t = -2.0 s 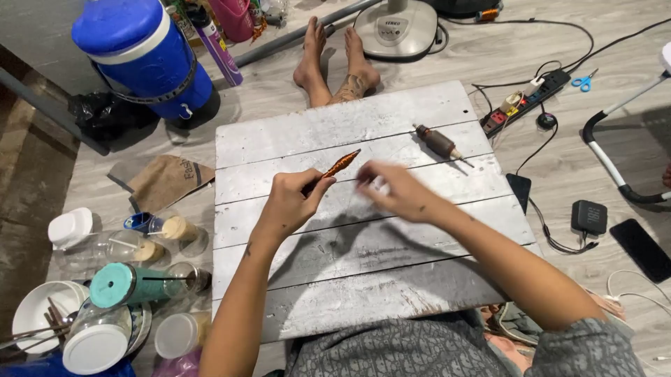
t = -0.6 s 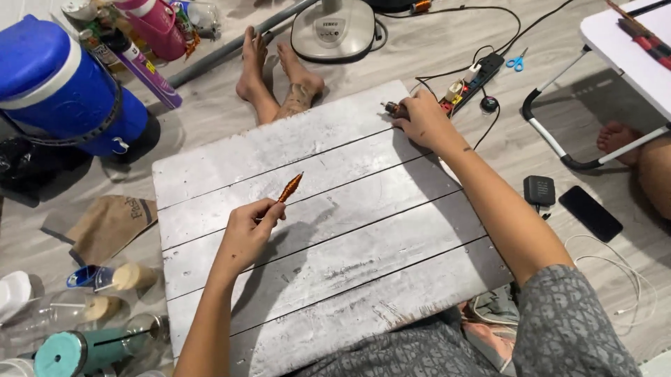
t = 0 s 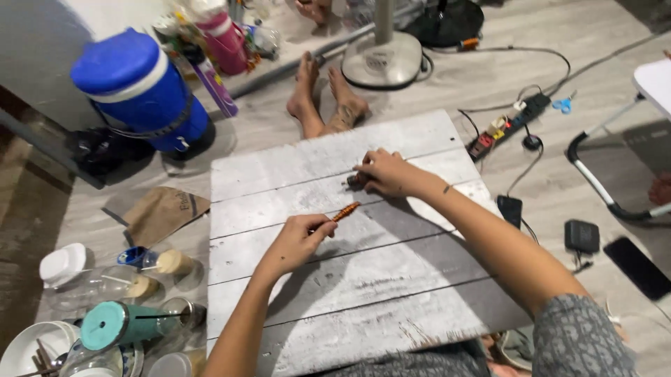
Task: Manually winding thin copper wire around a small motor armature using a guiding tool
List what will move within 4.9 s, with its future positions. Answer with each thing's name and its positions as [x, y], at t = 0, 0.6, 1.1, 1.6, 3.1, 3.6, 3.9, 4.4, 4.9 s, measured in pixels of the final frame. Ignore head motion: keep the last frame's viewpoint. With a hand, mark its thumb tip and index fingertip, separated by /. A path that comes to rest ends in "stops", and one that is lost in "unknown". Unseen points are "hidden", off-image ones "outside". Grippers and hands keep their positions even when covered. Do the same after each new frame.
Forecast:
copper wire winding tool: [345, 212] [339, 224] [326, 210] [319, 213] [329, 160] [339, 150] [354, 154] [390, 179] [277, 179]
small motor armature: [359, 181] [300, 197] [288, 179] [288, 179] [316, 165] [321, 147] [331, 143] [359, 125] [375, 144]
smartphone with charging cable: [510, 212] [510, 212] [510, 212] [529, 183] [625, 274] stops
black power strip: [507, 126] [507, 126] [507, 126] [507, 126] [507, 126] [643, 75] [668, 95] [547, 138] [547, 138]
left hand: [330, 225]/[333, 236] [321, 233]/[321, 249] [313, 222]/[308, 234] [311, 225]/[308, 226] [320, 170]/[317, 170] [329, 160]/[326, 160] [340, 165]/[340, 161] [376, 186]/[363, 183] [267, 191]/[261, 195]
right hand: [366, 189]/[358, 174] [308, 207]/[301, 191] [473, 149]/[470, 121] [496, 193]/[521, 185] [530, 200]/[547, 192] [507, 152]/[528, 121] [541, 136]/[547, 135] [355, 126]/[369, 96] [379, 158]/[382, 151]

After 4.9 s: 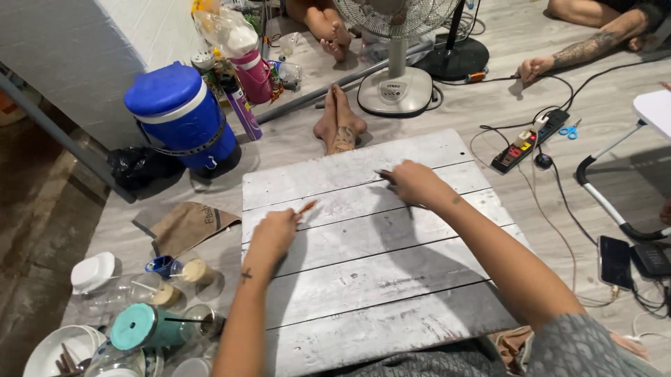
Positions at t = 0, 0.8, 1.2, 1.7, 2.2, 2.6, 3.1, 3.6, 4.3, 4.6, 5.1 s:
copper wire winding tool: [306, 207] [335, 205] [340, 212] [365, 251] [346, 219] [374, 269] [337, 227] [346, 240] [359, 259] [355, 264] [341, 227]
small motor armature: [391, 177] [441, 193] stops
left hand: [298, 217]/[292, 222] [332, 219]/[332, 225] [337, 225]/[339, 235] [354, 260]/[352, 272] [339, 231]/[339, 249] [361, 279]/[351, 292] [323, 248]/[327, 259] [346, 278]/[348, 289] [345, 271]/[341, 287] [347, 273]/[348, 284] [334, 242]/[331, 263]
right hand: [395, 189]/[397, 184] [348, 249]/[347, 229] [349, 239]/[349, 243] [356, 250]/[359, 250] [354, 253]/[349, 253] [358, 256]/[357, 255] [348, 262]/[348, 260] [349, 257]/[355, 256] [354, 256]/[357, 254] [351, 251]/[356, 250] [434, 154]/[404, 135]

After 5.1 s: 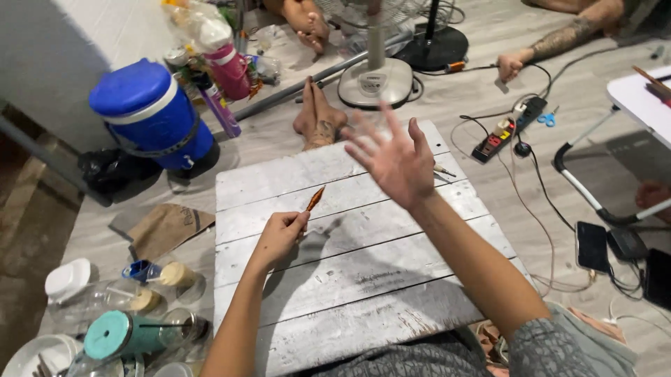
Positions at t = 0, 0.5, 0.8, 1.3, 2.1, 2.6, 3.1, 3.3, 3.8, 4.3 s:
copper wire winding tool: [315, 199] [325, 198] [324, 198] [350, 239] [347, 241] [318, 200] [313, 198] [311, 197] [357, 252] [310, 196]
left hand: [308, 214]/[305, 237] [318, 213]/[316, 236] [314, 213]/[314, 235] [330, 251]/[335, 262] [328, 248]/[330, 261] [305, 219]/[309, 232] [325, 241]/[333, 249] [301, 215]/[307, 225] [339, 260]/[343, 270] [301, 215]/[305, 227]
right hand: [413, 117]/[380, 96] [320, 227]/[320, 224] [324, 230]/[325, 229] [334, 225]/[332, 223] [332, 230]/[332, 229] [327, 232]/[330, 234] [329, 229]/[332, 229] [329, 234]/[333, 235] [330, 225]/[335, 222] [327, 234]/[332, 235]

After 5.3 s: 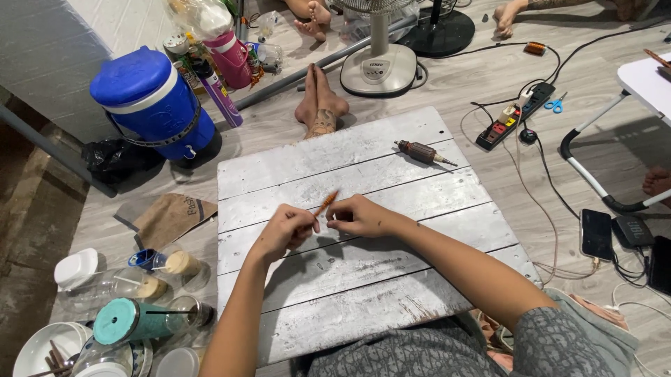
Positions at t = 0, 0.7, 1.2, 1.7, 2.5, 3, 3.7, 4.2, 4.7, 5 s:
copper wire winding tool: [327, 201] [315, 189] [357, 250] [318, 192] [314, 191] [311, 190] [342, 239] [322, 194] [343, 233] [320, 192]
left hand: [313, 218]/[316, 231] [304, 208]/[309, 220] [335, 256]/[336, 269] [305, 209]/[311, 221] [327, 223]/[329, 236] [299, 208]/[300, 221] [327, 243]/[333, 252] [312, 212]/[313, 226] [332, 242]/[334, 253] [306, 212]/[312, 224]

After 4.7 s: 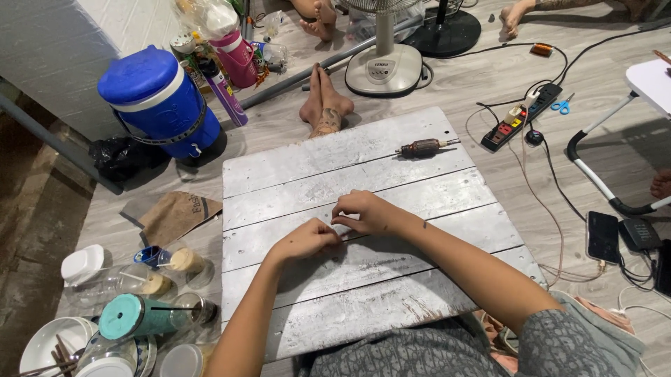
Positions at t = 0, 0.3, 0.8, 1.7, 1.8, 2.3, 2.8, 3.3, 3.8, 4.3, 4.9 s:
copper wire winding tool: [347, 232] [325, 191] [364, 251] [361, 246] [360, 245] [358, 244] [320, 186] [332, 195] [330, 190] [339, 192] [354, 230]
left hand: [336, 241]/[338, 251] [311, 211]/[317, 222] [341, 257]/[346, 265] [346, 252]/[343, 265] [329, 227]/[332, 239] [341, 252]/[339, 263] [311, 198]/[309, 218] [321, 208]/[316, 227] [320, 206]/[320, 227] [328, 206]/[329, 230] [338, 237]/[343, 247]
right hand: [334, 221]/[338, 220] [332, 225]/[334, 225] [341, 215]/[344, 212] [339, 215]/[340, 214] [336, 222]/[337, 221] [334, 213]/[337, 213] [338, 232]/[343, 230] [391, 373]/[412, 363] [335, 231]/[332, 228] [337, 219]/[335, 212] [350, 218]/[349, 216]

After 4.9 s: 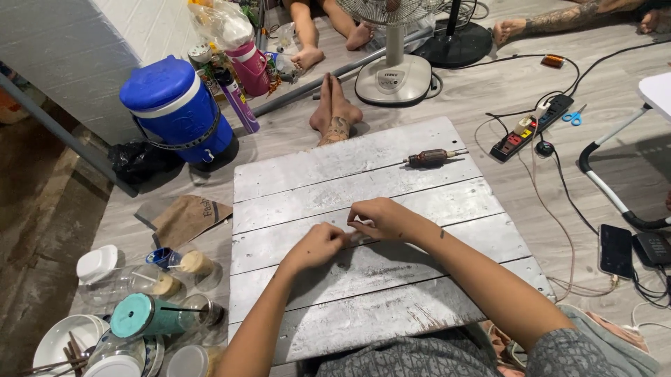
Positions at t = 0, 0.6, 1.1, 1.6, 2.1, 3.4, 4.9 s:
copper wire winding tool: [359, 235] [341, 203] [358, 240] [342, 199] [361, 238] [331, 195] [361, 257]
left hand: [342, 241]/[347, 252] [330, 215]/[329, 233] [340, 246]/[347, 254] [331, 218]/[330, 234] [348, 247]/[347, 256] [318, 210]/[322, 226] [341, 259]/[339, 272]
right hand: [354, 222]/[353, 221] [347, 220]/[348, 222] [350, 224]/[352, 223] [348, 231]/[337, 229] [349, 221]/[350, 221] [347, 232]/[341, 231] [344, 223]/[348, 222]

